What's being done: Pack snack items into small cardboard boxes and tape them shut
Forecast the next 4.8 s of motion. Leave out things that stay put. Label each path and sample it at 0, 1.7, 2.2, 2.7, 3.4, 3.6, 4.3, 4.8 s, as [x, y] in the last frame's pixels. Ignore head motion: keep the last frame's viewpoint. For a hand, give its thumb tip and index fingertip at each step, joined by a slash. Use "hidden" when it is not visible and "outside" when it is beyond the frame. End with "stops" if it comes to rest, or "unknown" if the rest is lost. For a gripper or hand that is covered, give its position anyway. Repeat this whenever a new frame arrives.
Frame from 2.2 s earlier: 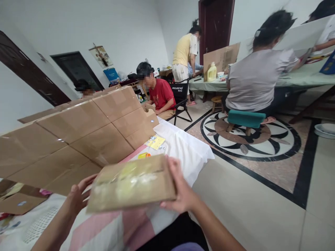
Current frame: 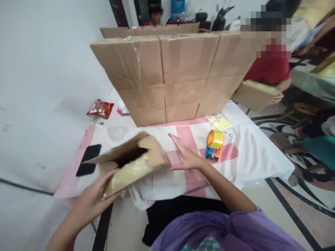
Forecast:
small taped cardboard box: [131, 165] hidden [158, 147] [157, 156] [161, 157] stops
red snack bag: [100, 109] hidden hidden [172, 152] hidden hidden hidden hidden
orange and blue tape dispenser with yellow tape: [214, 146] [214, 146] [214, 146] [214, 146] [214, 146] [213, 146] [205, 159] [209, 159]

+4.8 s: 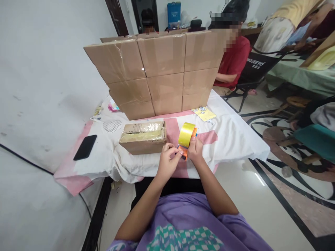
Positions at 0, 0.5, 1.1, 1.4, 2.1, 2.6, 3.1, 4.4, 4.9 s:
orange and blue tape dispenser with yellow tape: [186, 139] [193, 146] [191, 131] stops
left hand: [181, 151]/[181, 155] [186, 164]/[186, 168] [143, 144]/[142, 143] [144, 144]/[142, 140] [146, 145]/[144, 136] [148, 142]/[146, 135] [151, 145]/[148, 138] [145, 149]/[142, 141] [144, 145]/[143, 140]
right hand: [193, 135]/[191, 144] [206, 130]/[202, 138] [193, 119]/[191, 123] [177, 126]/[183, 117] [148, 126]/[148, 127] [149, 128]/[152, 117] [210, 106]/[208, 109] [164, 137]/[162, 137] [159, 144]/[161, 135]

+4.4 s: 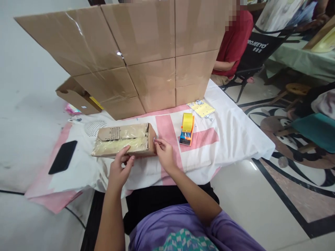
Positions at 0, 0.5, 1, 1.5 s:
small taped cardboard box: [125, 141] [124, 141] [121, 144] [118, 157]
left hand: [133, 157]/[128, 147] [131, 154]/[130, 146] [127, 157]/[124, 150] [125, 178]/[119, 169]
right hand: [155, 142]/[153, 140] [150, 150]/[152, 138] [143, 163]/[151, 139] [142, 180]/[152, 132]

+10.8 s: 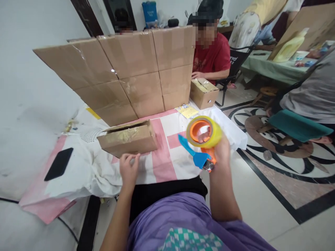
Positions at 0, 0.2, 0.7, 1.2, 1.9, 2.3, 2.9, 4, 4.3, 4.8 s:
orange and blue tape dispenser with yellow tape: [202, 142] [189, 128] [183, 130] [178, 132] stops
strip of clear tape: hidden [132, 150] [141, 142] [138, 120] hidden hidden hidden hidden hidden hidden
small white sticker: hidden hidden hidden hidden hidden hidden hidden [177, 116] [174, 114] [170, 119]
left hand: [143, 153]/[142, 158] [126, 149]/[128, 149] [135, 147]/[135, 143] [120, 143]/[110, 135] [139, 138]/[140, 129] [140, 139]/[139, 130] [140, 139]/[139, 130] [177, 115]/[180, 118] [175, 113]/[175, 113] [171, 119]/[168, 115]
right hand: [210, 123]/[202, 131] [196, 116]/[191, 119] [157, 133]/[160, 127] [140, 119]/[142, 122] [162, 109]/[161, 105] [193, 117]/[194, 117] [191, 113]/[194, 111] [184, 120]/[187, 124] [189, 108]/[188, 111] [189, 109]/[186, 106]

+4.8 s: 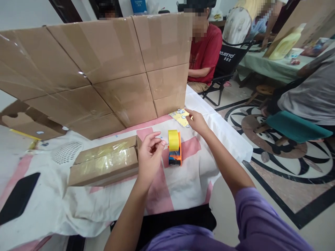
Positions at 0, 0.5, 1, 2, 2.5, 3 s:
small taped cardboard box: [106, 162] [106, 162] [116, 160] stops
small white sticker: [163, 142] [165, 188] [150, 150] [146, 152] [143, 154] [143, 155]
left hand: [165, 142]/[161, 135] [159, 187]/[164, 175] [88, 162]/[86, 154] [86, 162]/[82, 154] stops
right hand: [186, 120]/[182, 115] [165, 191]/[161, 192] [151, 151]/[151, 152] [148, 153]/[144, 151] [145, 156]/[142, 151] [145, 158]/[141, 153]

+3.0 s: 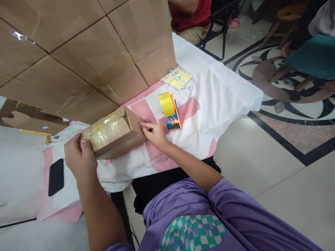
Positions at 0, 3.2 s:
small taped cardboard box: [114, 134] [182, 25]
left hand: [86, 139]/[80, 133] [84, 148]/[76, 141]
right hand: [142, 128]/[137, 123] [202, 48]/[217, 26]

